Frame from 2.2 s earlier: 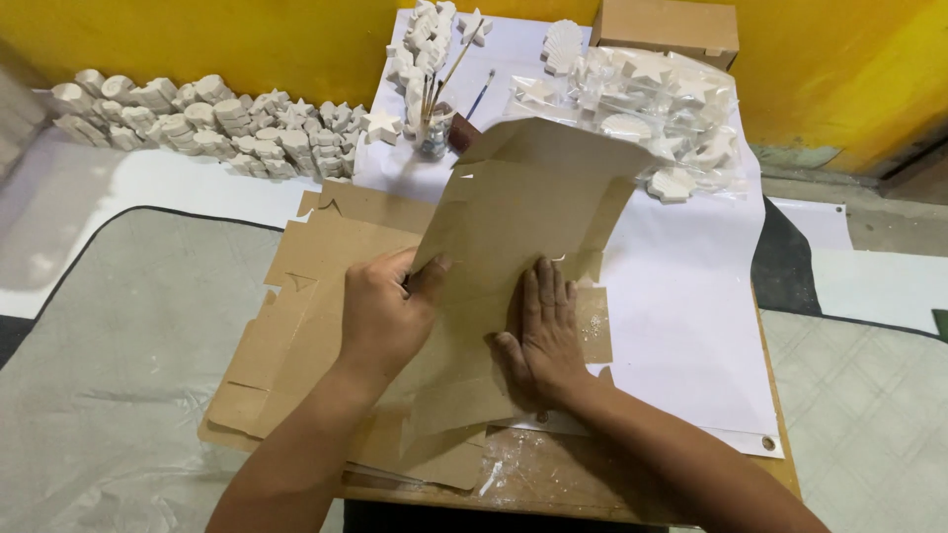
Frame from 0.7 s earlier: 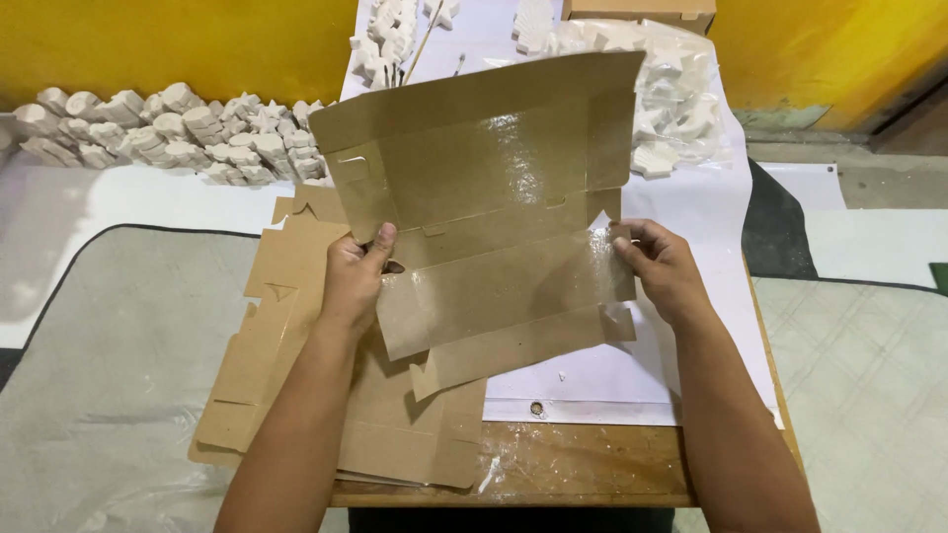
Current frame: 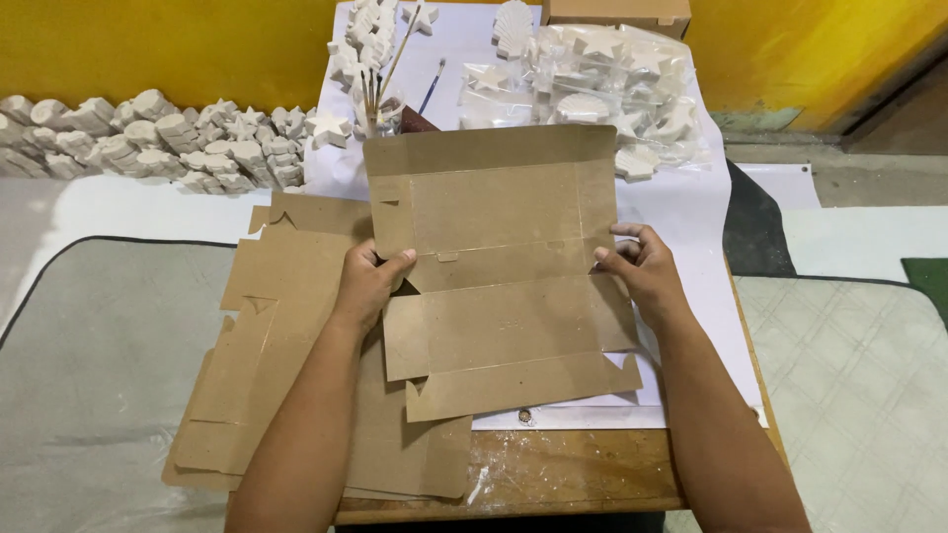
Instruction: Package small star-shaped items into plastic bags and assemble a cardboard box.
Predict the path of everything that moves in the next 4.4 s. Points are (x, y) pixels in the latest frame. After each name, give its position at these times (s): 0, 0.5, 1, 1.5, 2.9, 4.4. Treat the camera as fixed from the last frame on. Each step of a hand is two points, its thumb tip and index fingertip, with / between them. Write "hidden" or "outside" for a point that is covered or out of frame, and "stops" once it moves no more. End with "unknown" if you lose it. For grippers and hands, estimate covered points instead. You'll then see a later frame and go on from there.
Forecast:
glossy brown cardboard box blank: (501, 266) (506, 272) (494, 283) (511, 245) (496, 241) (499, 255)
left hand: (420, 251)/(412, 252) (401, 245)/(397, 258) (368, 227)/(382, 235) (407, 253)/(377, 217) (391, 248)/(395, 231) (418, 265)/(401, 251)
right hand: (600, 253)/(616, 232) (606, 242)/(602, 238) (612, 233)/(598, 240) (645, 207)/(629, 208) (593, 251)/(598, 242) (592, 236)/(586, 250)

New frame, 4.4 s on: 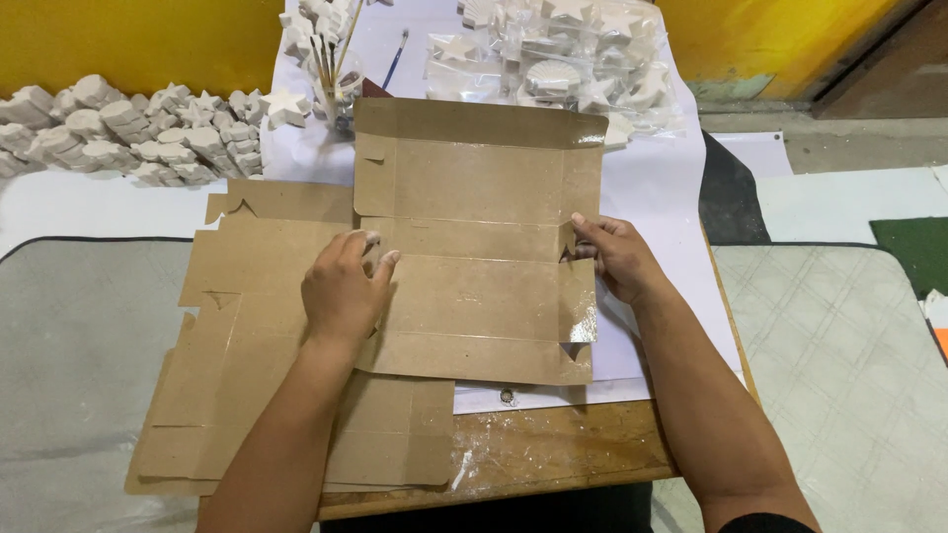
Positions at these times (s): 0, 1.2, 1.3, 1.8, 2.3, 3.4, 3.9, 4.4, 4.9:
glossy brown cardboard box blank: (477, 241) (450, 249) (449, 249) (436, 236) (433, 237) (429, 238) (425, 237) stops
left hand: (394, 256)/(375, 242) (546, 303)/(551, 262) (542, 290)/(545, 284) (546, 275)/(517, 252) (529, 276)/(529, 272) (533, 277)/(528, 296) (530, 279)/(531, 290) (415, 262)/(411, 260) (351, 320)/(319, 272)
right hand: (571, 217)/(566, 232) (570, 223)/(559, 236) (574, 226)/(567, 244) (562, 343)/(564, 311) (549, 337)/(551, 307) (553, 298)/(554, 285) (543, 297)/(533, 261) (541, 300)/(531, 265) (543, 304)/(536, 271)

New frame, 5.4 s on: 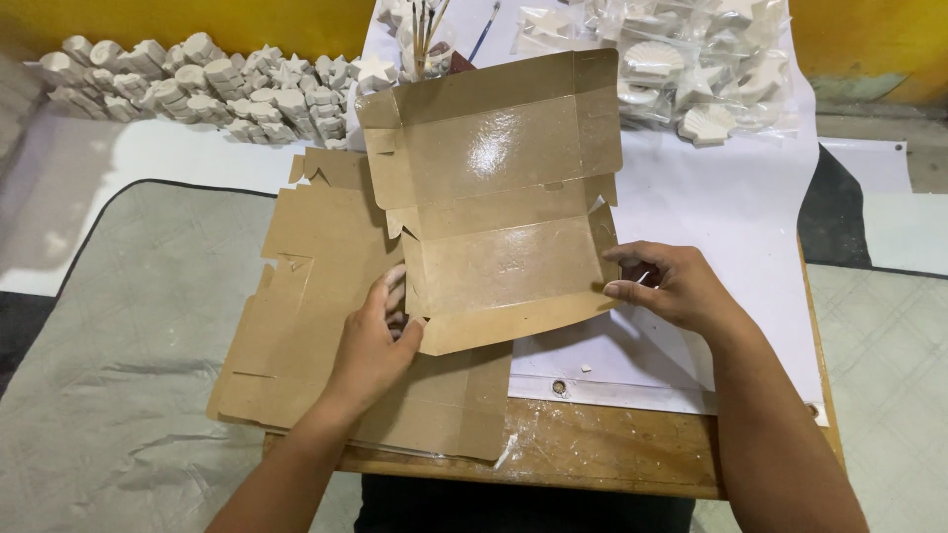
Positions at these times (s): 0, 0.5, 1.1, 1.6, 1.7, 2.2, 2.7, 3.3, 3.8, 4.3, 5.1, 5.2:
glossy brown cardboard box blank: (496, 207) (496, 208) (492, 212) (484, 247) (490, 257) (513, 311) (517, 318) (515, 327) (515, 327) (509, 328) (497, 307) (496, 311)
left hand: (426, 322)/(402, 265) (421, 319)/(402, 272) (401, 310)/(414, 296) (458, 358)/(453, 355) (472, 363)/(473, 379) (617, 414)/(602, 406) (601, 223)/(599, 223) (588, 243)/(591, 234) (587, 245)/(594, 241) (590, 249)/(597, 245) (549, 190)/(541, 168) (579, 228)/(565, 187)
right hand: (610, 294)/(610, 258) (612, 293)/(612, 258) (614, 295)/(613, 241) (640, 264)/(638, 232) (648, 255)/(649, 238) (654, 236)/(642, 224) (651, 230)/(651, 223) (638, 235)/(638, 229) (632, 233)/(628, 235) (611, 234)/(608, 243) (643, 276)/(641, 254) (650, 309)/(639, 276)

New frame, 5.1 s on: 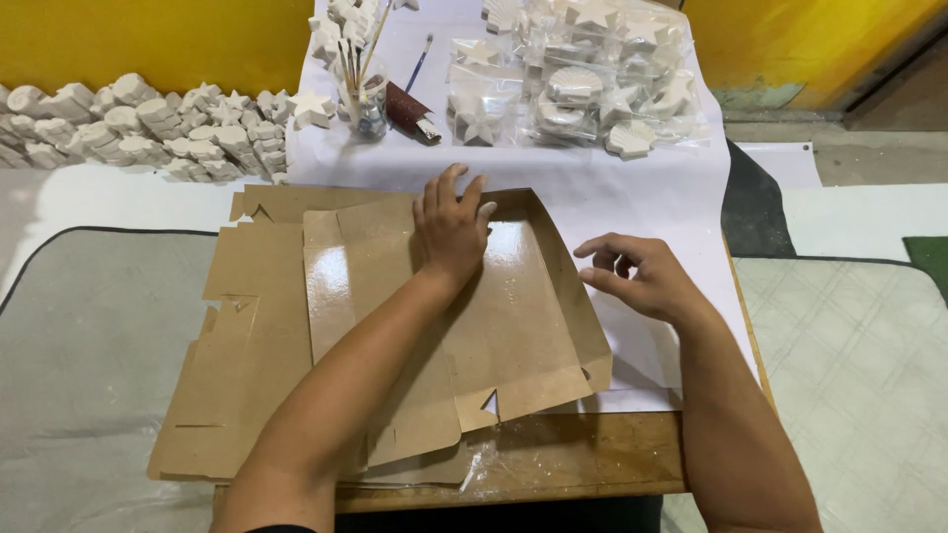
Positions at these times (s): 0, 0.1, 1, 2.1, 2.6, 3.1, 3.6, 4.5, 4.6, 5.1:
glossy brown cardboard box blank: (452, 318) (449, 321) (441, 297) stops
left hand: (490, 202)/(482, 182) (519, 235)/(503, 198) (501, 325)/(501, 326) (530, 339)/(528, 325) (527, 343)/(530, 328) (531, 338)/(526, 318) (531, 336)/(524, 326) (529, 334)/(522, 330) stops
right hand: (582, 274)/(579, 254) (590, 304)/(579, 275) (584, 351)/(570, 308) (544, 316)/(550, 312) (542, 308)/(548, 308) (537, 310)/(530, 296) (546, 304)/(551, 302) (535, 309)/(542, 311) (534, 308)/(541, 311) (548, 311)/(550, 311)

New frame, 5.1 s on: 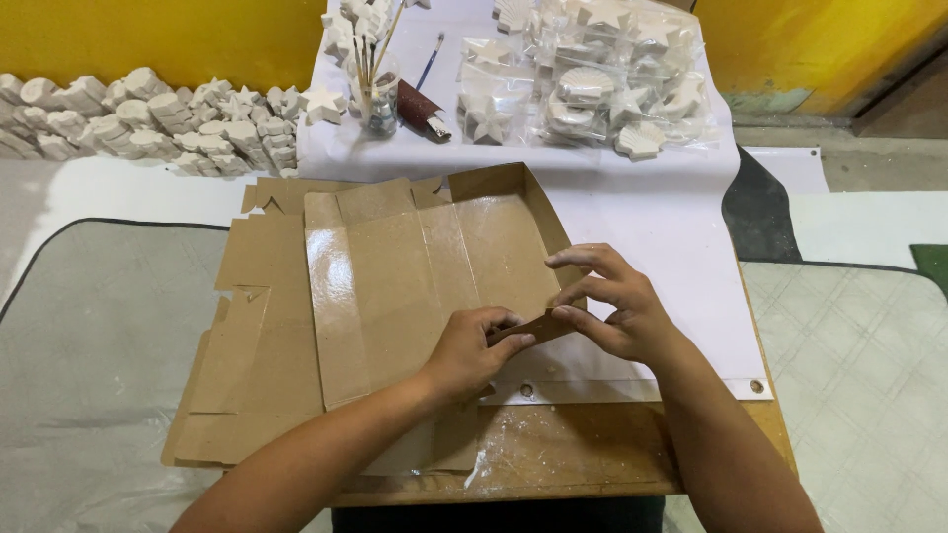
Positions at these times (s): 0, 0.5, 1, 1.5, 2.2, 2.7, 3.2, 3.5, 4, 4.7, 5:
left hand: (531, 336)/(530, 332) (532, 330)/(529, 328) (535, 327)/(528, 325) (527, 320)/(527, 316) (525, 311)/(528, 314) (529, 313)/(530, 316) (529, 302)/(533, 309) (530, 300)/(534, 305) (531, 305)/(536, 309) stops

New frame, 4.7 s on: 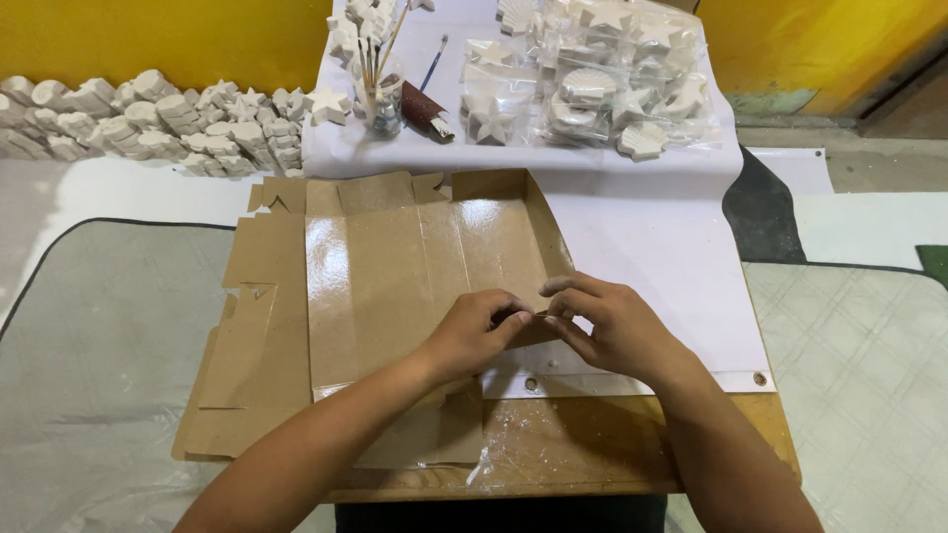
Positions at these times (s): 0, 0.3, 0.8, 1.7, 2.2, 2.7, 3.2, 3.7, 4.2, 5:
left hand: (528, 311)/(530, 315) (530, 311)/(533, 314) (526, 320)/(528, 320) (524, 348)/(528, 337) (525, 346)/(525, 342) (528, 350)/(529, 339) (511, 343)/(527, 337) (520, 335)/(519, 334) (517, 334)/(523, 334) (517, 344)/(516, 340)
right hand: (549, 319)/(556, 319) (556, 313)/(559, 318) (552, 330)/(557, 331) (567, 342)/(557, 332) (544, 339)/(542, 337) (542, 343)/(539, 338) (549, 331)/(542, 327) (547, 340)/(542, 341) (542, 339)/(541, 338) (550, 333)/(547, 334)

